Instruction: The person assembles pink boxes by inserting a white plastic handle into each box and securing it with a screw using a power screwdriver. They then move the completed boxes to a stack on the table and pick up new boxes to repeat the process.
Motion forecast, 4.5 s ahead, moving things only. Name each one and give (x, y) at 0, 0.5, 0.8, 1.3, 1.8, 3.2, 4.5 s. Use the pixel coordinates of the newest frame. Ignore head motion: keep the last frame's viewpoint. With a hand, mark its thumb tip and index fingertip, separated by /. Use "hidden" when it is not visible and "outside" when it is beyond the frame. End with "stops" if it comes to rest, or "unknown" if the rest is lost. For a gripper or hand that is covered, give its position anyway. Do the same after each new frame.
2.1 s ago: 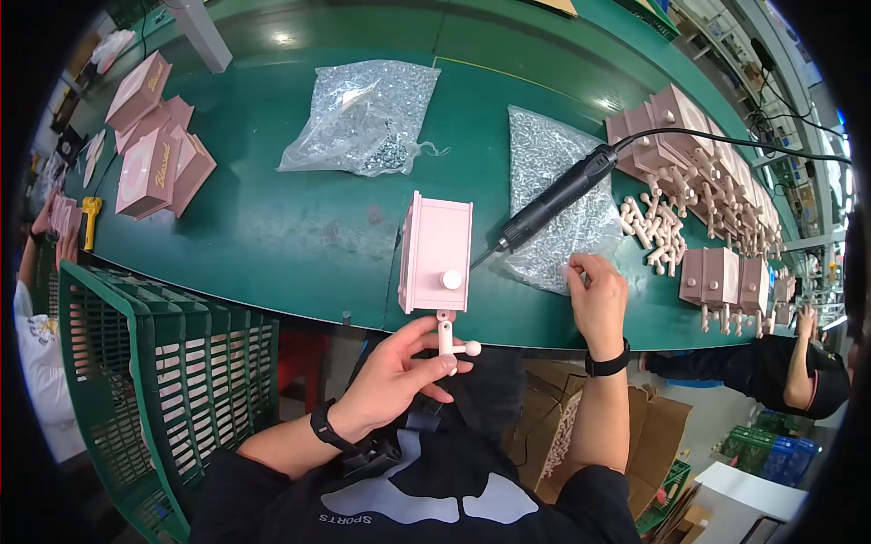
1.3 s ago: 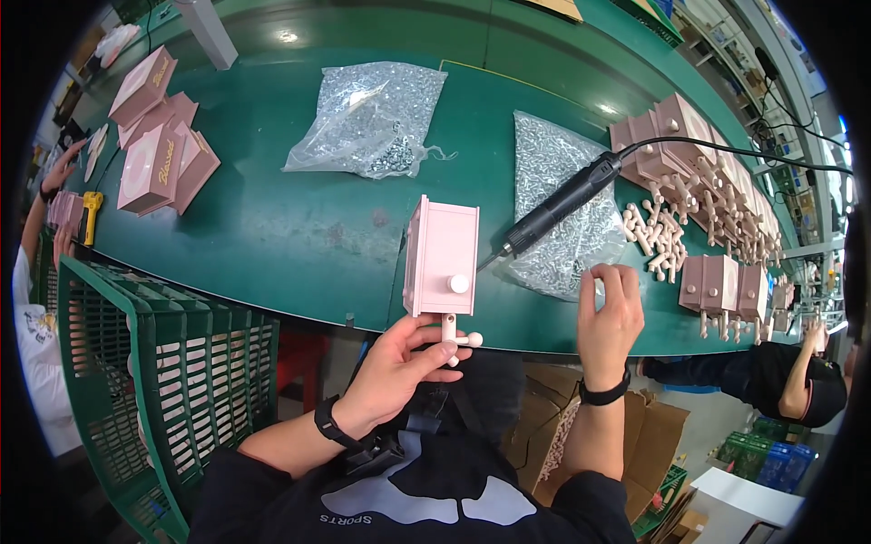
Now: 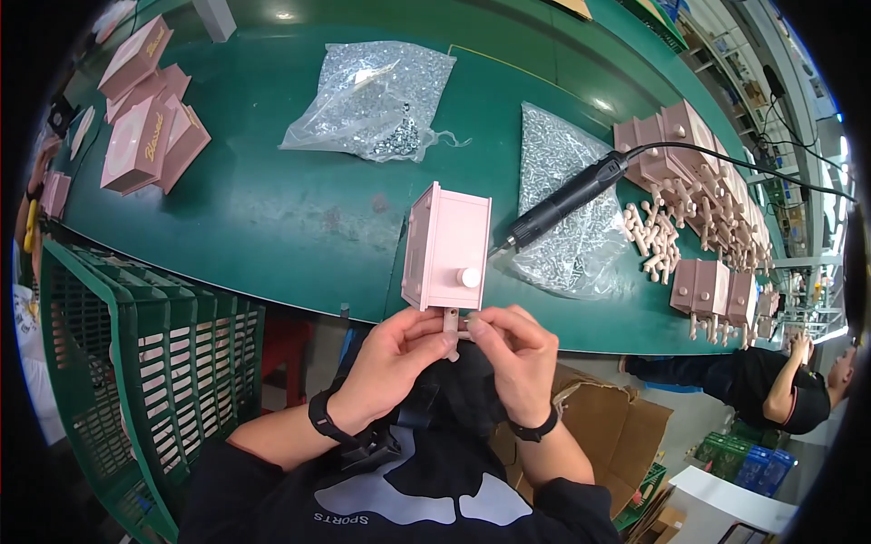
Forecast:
black electric screwdriver: (566, 201) (566, 201) (566, 201) (566, 201) (566, 201) (612, 225) (593, 378)
left hand: (448, 338)/(457, 313) (450, 336)/(458, 311) (449, 337)/(459, 313) (440, 337)/(446, 310) (386, 154)/(387, 144) (417, 331)/(426, 322) (439, 307)/(459, 308)
right hand: (473, 328)/(475, 319) (462, 323)/(467, 320) (464, 322)/(472, 318) (462, 316)/(463, 301) (523, 318)/(522, 313) (618, 199)/(622, 174) (634, 405)/(649, 320)

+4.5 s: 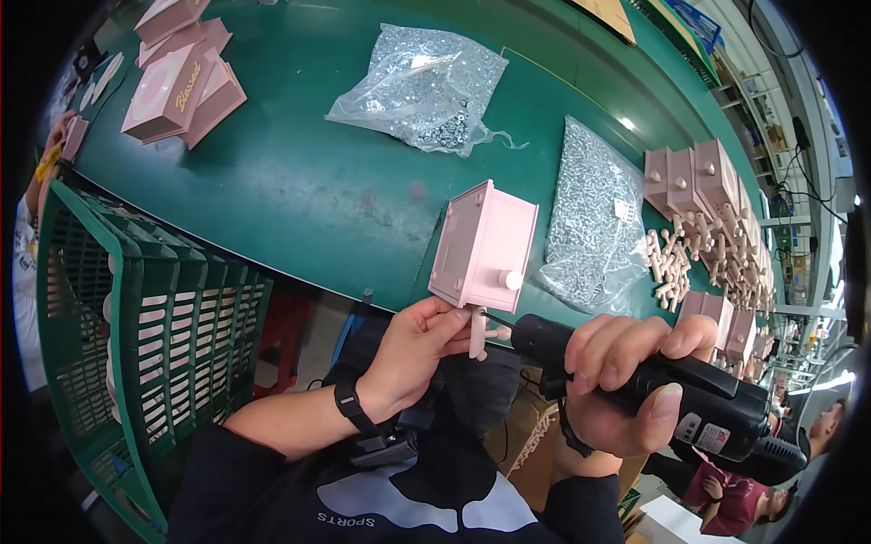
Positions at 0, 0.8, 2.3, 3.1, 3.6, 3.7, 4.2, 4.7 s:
pink box with white handle: (485, 250) (483, 248) (473, 250) (461, 255) (480, 273) (523, 288) (714, 343) (727, 328)
black electric screwdriver: (646, 385) (641, 395) (715, 402) (565, 190) (601, 216) stops
left hand: (465, 304)/(482, 308) (475, 327)/(487, 317) (478, 330)/(484, 317) (450, 298)/(465, 313) (458, 319)/(470, 327) (496, 341)/(500, 341) (631, 398)/(636, 384) (538, 365)/(545, 351)
right hand: (669, 414)/(680, 340) (638, 423)/(662, 341) (723, 422)/(722, 338) (566, 173)/(600, 176) (502, 339)/(524, 327) (511, 390)/(516, 364) (682, 400)/(675, 387) (723, 360)/(714, 355)

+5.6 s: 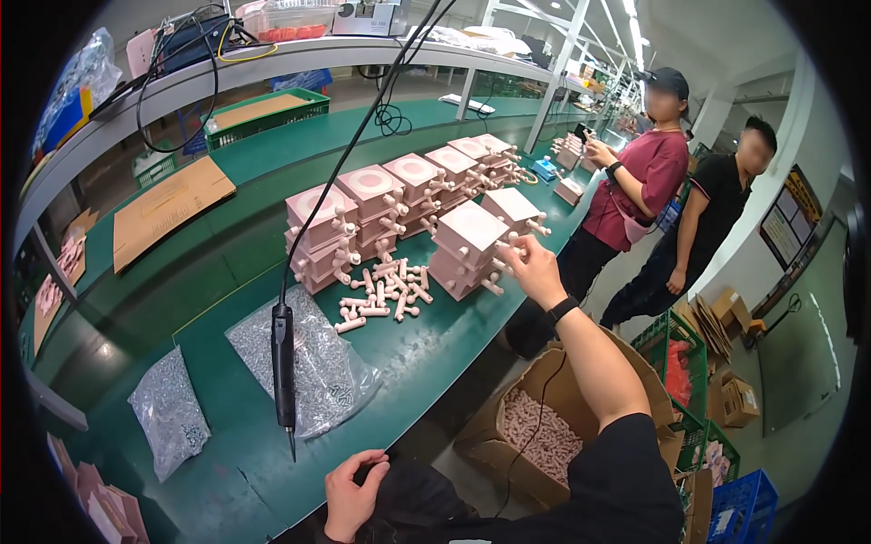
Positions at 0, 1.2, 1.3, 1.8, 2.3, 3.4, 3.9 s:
pink box with white handle: (471, 233) (472, 236) (472, 236) (472, 236) (472, 236) (503, 229) (517, 210)
stack of pink boxes: (482, 250) (482, 250) (482, 250) (482, 250) (482, 250) (512, 236) (524, 221)
left hand: (382, 465)/(380, 456) (254, 526)/(254, 522) (256, 527)/(256, 522) (335, 484)/(343, 468) (427, 292)/(437, 310) (485, 236)/(479, 248) (487, 229)/(482, 242)
right hand: (506, 250)/(516, 245) (381, 417)/(389, 414) (409, 393)/(416, 393) (503, 332)/(508, 337) (554, 226)/(543, 239) (548, 230)/(547, 229) (566, 223)/(553, 228)

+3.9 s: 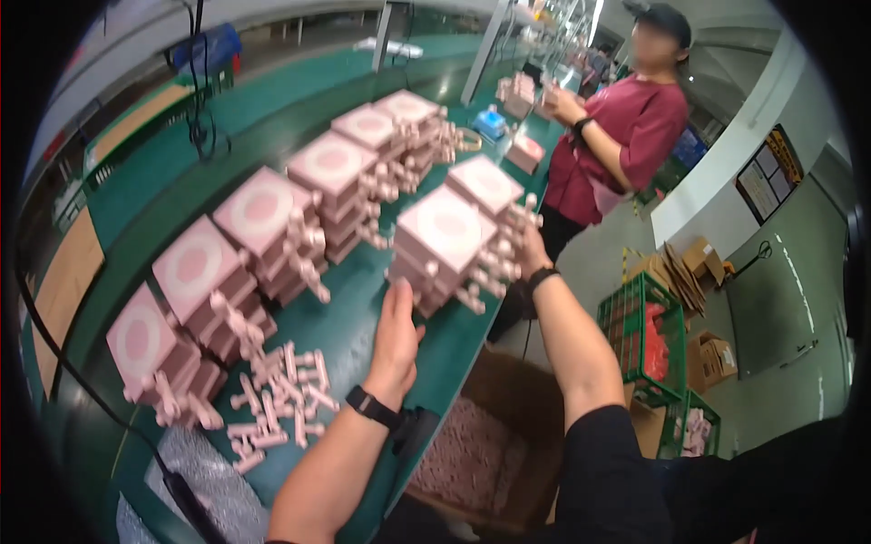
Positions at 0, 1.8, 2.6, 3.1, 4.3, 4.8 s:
stack of pink boxes: (459, 234) (432, 268) stops
right hand: (520, 218)/(501, 227) outside unknown

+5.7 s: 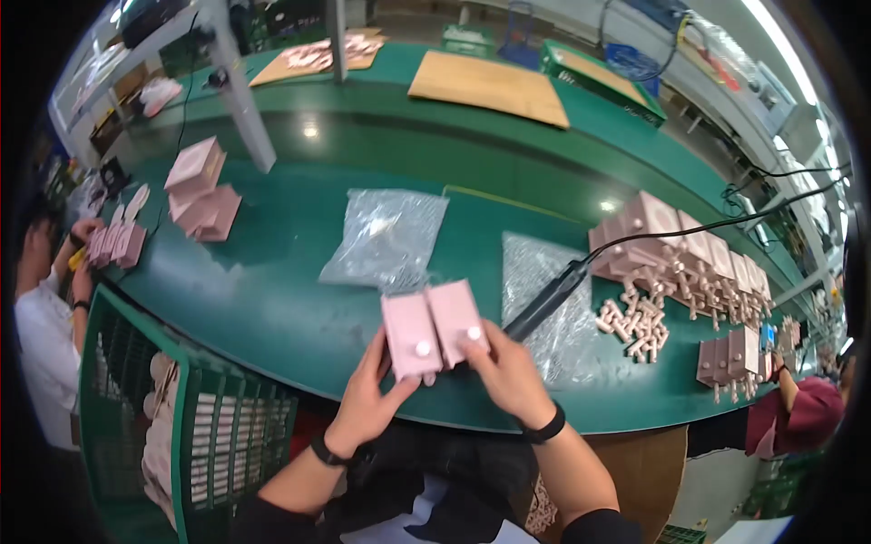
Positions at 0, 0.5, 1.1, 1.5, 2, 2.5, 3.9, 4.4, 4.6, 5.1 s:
pink box with gold lettering: (411, 335) (412, 303) (415, 306) (404, 306) (414, 306) stops
pink box with white knob: (456, 321) (457, 302) stops
white plastic handle: hidden hidden hidden hidden (624, 333) (564, 376) (475, 373) stops
left hand: (414, 376)/(384, 324) (374, 374)/(357, 333) (412, 350)/(392, 300) (392, 348)/(382, 304) (379, 395)/(374, 365) (493, 413)/(507, 408) (466, 367)/(474, 357) (465, 360)/(474, 357) (464, 360)/(474, 354) (383, 371)/(389, 360)
right hand: (460, 346)/(469, 317) (503, 395)/(512, 387) (467, 366)/(483, 343) (567, 363)/(574, 350) (618, 330)/(624, 325) (554, 390)/(563, 379) (484, 388)/(471, 383) unknown

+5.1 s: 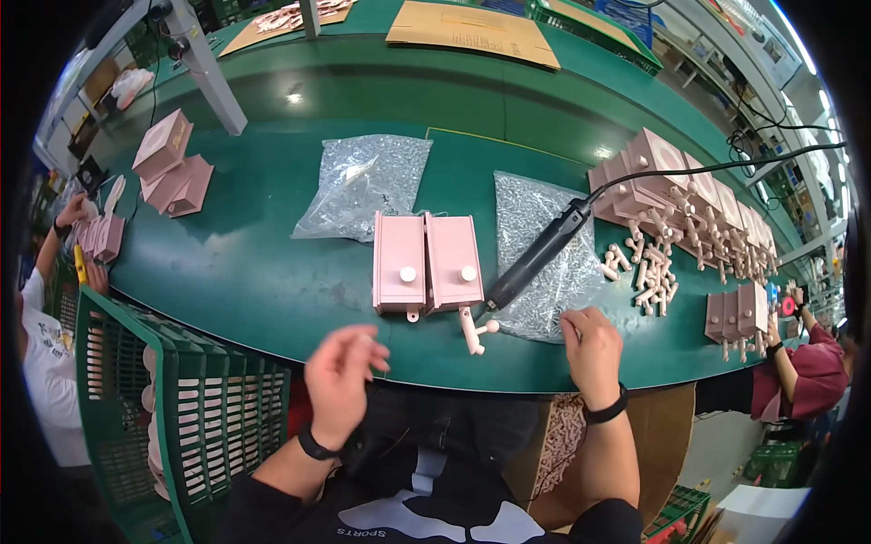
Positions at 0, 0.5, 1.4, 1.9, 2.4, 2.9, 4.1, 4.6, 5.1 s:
clear bag of metal nuts: (365, 185) (376, 181) (341, 187) stops
left hand: (371, 339)/(377, 326) (342, 207)/(338, 198) (309, 238)/(307, 225) (324, 263)/(318, 258) (316, 233)/(311, 232) (293, 284)/(286, 278) (312, 269)/(309, 267) (301, 268)/(298, 269) (369, 348)/(366, 348)
right hand: (568, 322)/(570, 317) (554, 323)/(558, 319) (552, 321)/(556, 316) (556, 320)/(560, 314) (552, 318)/(556, 315) (557, 318)/(560, 315) (569, 326)/(568, 314) (518, 333)/(517, 323) (505, 326)/(507, 319)

